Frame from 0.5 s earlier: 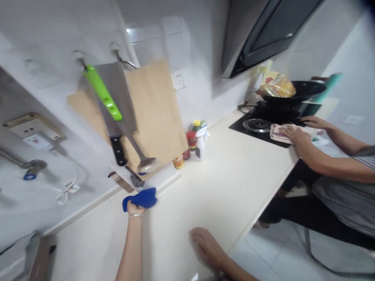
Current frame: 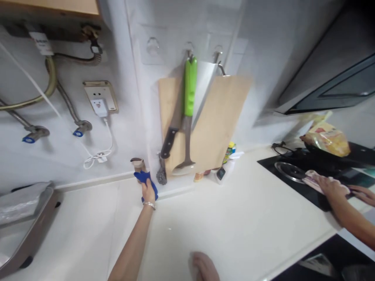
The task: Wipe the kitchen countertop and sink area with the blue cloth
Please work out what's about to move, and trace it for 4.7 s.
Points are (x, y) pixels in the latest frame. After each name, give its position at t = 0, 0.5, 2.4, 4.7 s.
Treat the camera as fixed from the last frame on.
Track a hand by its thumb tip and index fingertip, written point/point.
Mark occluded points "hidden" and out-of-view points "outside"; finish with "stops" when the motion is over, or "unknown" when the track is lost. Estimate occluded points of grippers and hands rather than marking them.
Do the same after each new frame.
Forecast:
blue cloth: (146, 185) (137, 138) (149, 165) (149, 182)
left hand: (148, 179)/(146, 177) (141, 142)/(141, 136) (152, 168)/(147, 154) (149, 173)/(148, 170)

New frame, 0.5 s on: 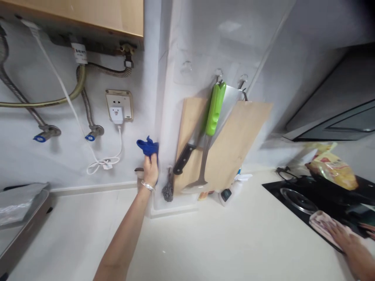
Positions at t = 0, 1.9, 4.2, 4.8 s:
blue cloth: (149, 148) (157, 177) (152, 195) (156, 254)
left hand: (154, 153)/(153, 147) (160, 181)/(156, 166) (154, 185)/(152, 182) (145, 235)/(155, 233)

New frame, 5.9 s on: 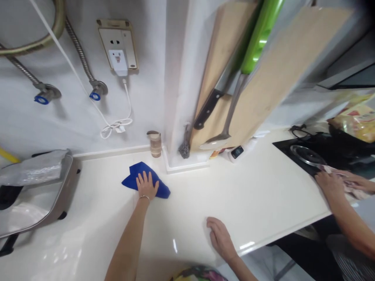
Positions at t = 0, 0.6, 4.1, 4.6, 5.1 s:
blue cloth: (145, 180) (143, 164) (88, 136) (112, 145) (132, 150)
left hand: (157, 182)/(149, 173) (153, 164)/(149, 157) (101, 137)/(102, 132) (123, 143)/(120, 140) (142, 154)/(145, 151)

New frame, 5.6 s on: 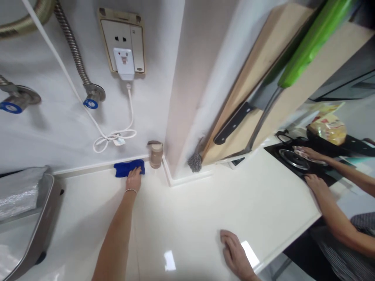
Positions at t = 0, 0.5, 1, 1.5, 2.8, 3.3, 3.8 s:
blue cloth: (129, 168) (132, 195) (136, 186) (154, 183) (207, 182) (186, 191) (126, 262)
left hand: (140, 174)/(143, 170) (141, 206)/(144, 202) (154, 187)/(144, 178) (169, 190)/(166, 179) (222, 193)/(217, 179) (201, 199)/(195, 185) (150, 250)/(136, 238)
right hand: (228, 249)/(221, 243) (229, 249)/(223, 244) (229, 249)/(222, 244) (230, 250)/(223, 245) (230, 250)/(223, 240) (230, 250)/(224, 242) (230, 253)/(226, 249)

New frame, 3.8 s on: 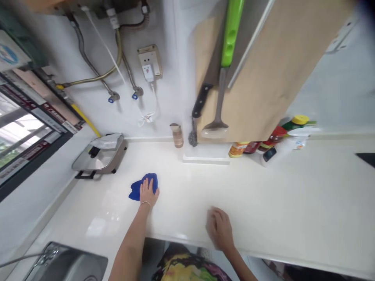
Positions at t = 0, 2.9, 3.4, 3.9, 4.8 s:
blue cloth: (144, 187) (134, 149) (132, 149) (137, 157) (174, 204)
left hand: (157, 189)/(152, 180) (142, 149)/(140, 144) (140, 146)/(135, 143) (148, 157)/(144, 152) (184, 222)/(187, 206)

